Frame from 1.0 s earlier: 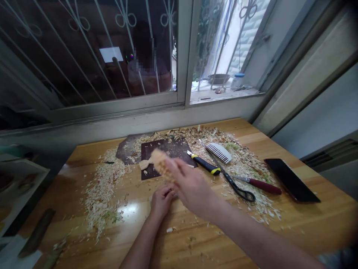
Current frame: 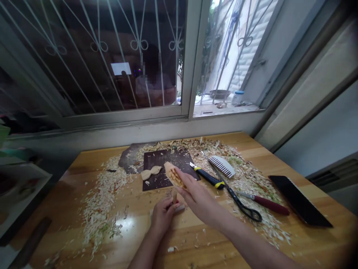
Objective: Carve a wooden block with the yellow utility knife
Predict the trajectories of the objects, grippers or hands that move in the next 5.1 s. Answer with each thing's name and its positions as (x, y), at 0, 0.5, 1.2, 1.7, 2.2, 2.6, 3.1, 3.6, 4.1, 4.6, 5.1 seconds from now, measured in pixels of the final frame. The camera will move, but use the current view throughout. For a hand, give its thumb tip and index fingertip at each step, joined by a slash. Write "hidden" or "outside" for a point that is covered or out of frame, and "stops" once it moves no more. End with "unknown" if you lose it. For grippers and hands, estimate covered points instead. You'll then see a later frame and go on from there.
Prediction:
rough pale wood chunk: (175, 176) (168, 187) (191, 187) (202, 197) stops
small wooden-handled chisel: (175, 197) (174, 198) (173, 200) (175, 205) (175, 208) (175, 210) (179, 204) (178, 204) (175, 206) (179, 210) (176, 207)
flat notched wooden block: (178, 208) (177, 209) (176, 210) (171, 211) (167, 208) (163, 205) (166, 199) (165, 199) (159, 216) (162, 210) (163, 205)
left hand: (178, 205)/(180, 206) (176, 204)/(178, 211) (177, 211)/(175, 196) (171, 218)/(169, 203) unknown
right hand: (181, 189)/(175, 169) (178, 201)/(166, 182) (198, 196)/(191, 180) (185, 193)/(177, 195) (178, 212)/(168, 203) (183, 217)/(172, 209) (180, 205)/(186, 218) (178, 205)/(182, 215) (177, 208)/(177, 222) (180, 213)/(185, 225) (177, 209)/(182, 219)

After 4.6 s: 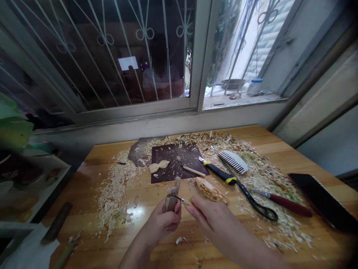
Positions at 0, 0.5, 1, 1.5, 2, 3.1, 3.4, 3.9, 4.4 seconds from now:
small wooden-handled chisel: (188, 203) (185, 200) (181, 197) (189, 201) (182, 194) (181, 196) (190, 200) (185, 198) (183, 196)
flat notched wooden block: (171, 202) (171, 198) (171, 199) (175, 200) (173, 196) (173, 201) (177, 200) (175, 201) (177, 197)
left hand: (180, 219)/(175, 213) (178, 213)/(176, 208) (182, 218)/(176, 210) (181, 218)/(178, 213) (184, 212)/(178, 207) (182, 218)/(178, 213) (187, 223)/(181, 214) (187, 217)/(180, 211) (186, 217)/(182, 212)
right hand: (188, 207)/(194, 218) (186, 202)/(191, 212) (183, 200)/(182, 212) (191, 202)/(203, 215) (183, 196)/(182, 206) (184, 201)/(182, 210) (194, 202)/(199, 212) (190, 201)/(197, 210) (185, 196)/(184, 211)

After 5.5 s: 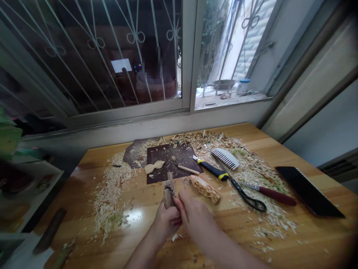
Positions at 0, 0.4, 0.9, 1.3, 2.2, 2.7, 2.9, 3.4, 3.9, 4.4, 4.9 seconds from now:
small wooden-handled chisel: (175, 195) (181, 196) (177, 193) (173, 189) (185, 194) (188, 204) (187, 203) (183, 207) stops
flat notched wooden block: (168, 196) (172, 205) (170, 196) (167, 193) (169, 186) (167, 187) (164, 188) (166, 185) (169, 168) (172, 165) (172, 167)
yellow and black utility knife: (211, 169) (211, 169) (211, 169) (211, 169) (211, 169) (211, 169) (211, 169) (207, 167) (192, 168) (184, 164) (182, 164)
left hand: (180, 216)/(174, 214) (181, 218)/(177, 211) (182, 211)/(176, 208) (176, 210)/(172, 206) (171, 196)/(169, 190) (168, 194)/(165, 190) (169, 196)/(166, 192) (175, 188)/(171, 190) (179, 177)/(172, 172) (184, 178)/(175, 169) (184, 178)/(175, 172)
right hand: (178, 200)/(178, 207) (185, 199)/(188, 204) (183, 197)/(186, 201) (177, 194)/(179, 203) (185, 194)/(188, 206) (191, 205)/(190, 207) (192, 202)/(191, 202) (208, 169)/(209, 163) (198, 180)/(191, 169) (191, 181)/(184, 171) (187, 182)/(182, 171)

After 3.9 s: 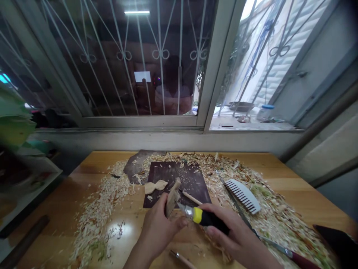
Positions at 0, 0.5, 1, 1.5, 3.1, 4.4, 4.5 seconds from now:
yellow and black utility knife: (206, 217) (196, 208) (192, 207) (189, 203) (202, 200) (194, 222) (193, 221)
left hand: (184, 216)/(175, 204) (190, 221)/(180, 202) (191, 221)/(179, 207) (185, 211)/(174, 204) (181, 203)/(180, 201) (190, 220)/(179, 203) unknown
right hand: (209, 228)/(200, 207) (198, 227)/(191, 208) (194, 227)/(188, 208) (189, 219)/(187, 204) (196, 210)/(194, 205) (196, 225)/(194, 225) (199, 227)/(196, 227)

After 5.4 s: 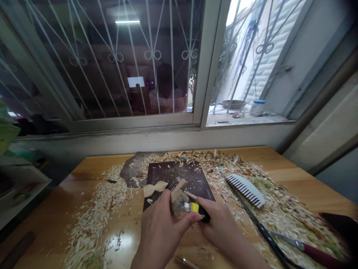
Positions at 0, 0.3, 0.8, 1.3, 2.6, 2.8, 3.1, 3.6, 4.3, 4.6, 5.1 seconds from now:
flat notched wooden block: (178, 199) (178, 200) (179, 202) (179, 200) (179, 206) stops
yellow and black utility knife: (199, 210) (199, 215) (200, 216) (198, 212) (198, 218) (196, 215) (198, 222) (202, 221) (199, 217) (201, 220) (201, 220)
left hand: (198, 212)/(178, 208) (199, 220)/(181, 202) (200, 220)/(180, 209) (197, 214)/(178, 207) (196, 221)/(174, 214) (195, 217)/(176, 211) (197, 221)/(183, 208) (195, 226)/(178, 207) (195, 220)/(177, 211) (193, 225)/(178, 206) (198, 224)/(183, 204)
right hand: (200, 216)/(196, 216) (199, 220)/(196, 221) (201, 222)/(198, 224) (196, 215)/(191, 212) (189, 220)/(191, 220) (188, 219)/(190, 221) (187, 230)/(186, 233) (198, 224)/(202, 227) (194, 222)/(198, 226) (196, 226)/(201, 231) (197, 224)/(197, 228)

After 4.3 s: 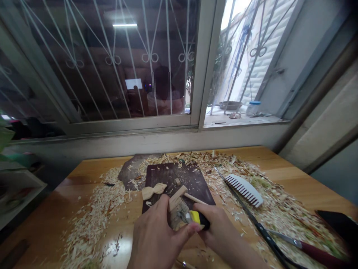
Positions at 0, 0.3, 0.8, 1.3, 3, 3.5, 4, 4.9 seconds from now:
flat notched wooden block: (178, 208) (176, 208) (179, 208) (179, 207) (179, 210) (178, 208) (177, 210) (175, 216)
yellow and black utility knife: (199, 218) (200, 221) (200, 221) (198, 218) (205, 227) (201, 221) (205, 220) (216, 209)
left hand: (194, 221)/(176, 213) (193, 226)/(177, 207) (197, 225)/(182, 205) (196, 221)/(183, 210) (201, 229)/(175, 220) (194, 220)/(173, 216) unknown
right hand: (194, 224)/(197, 227) (195, 228)/(201, 232) (196, 226)/(196, 230) (195, 223)/(192, 222) (206, 230)/(205, 230) (197, 226)/(197, 225) (189, 227)/(188, 231) (199, 210)/(204, 213)

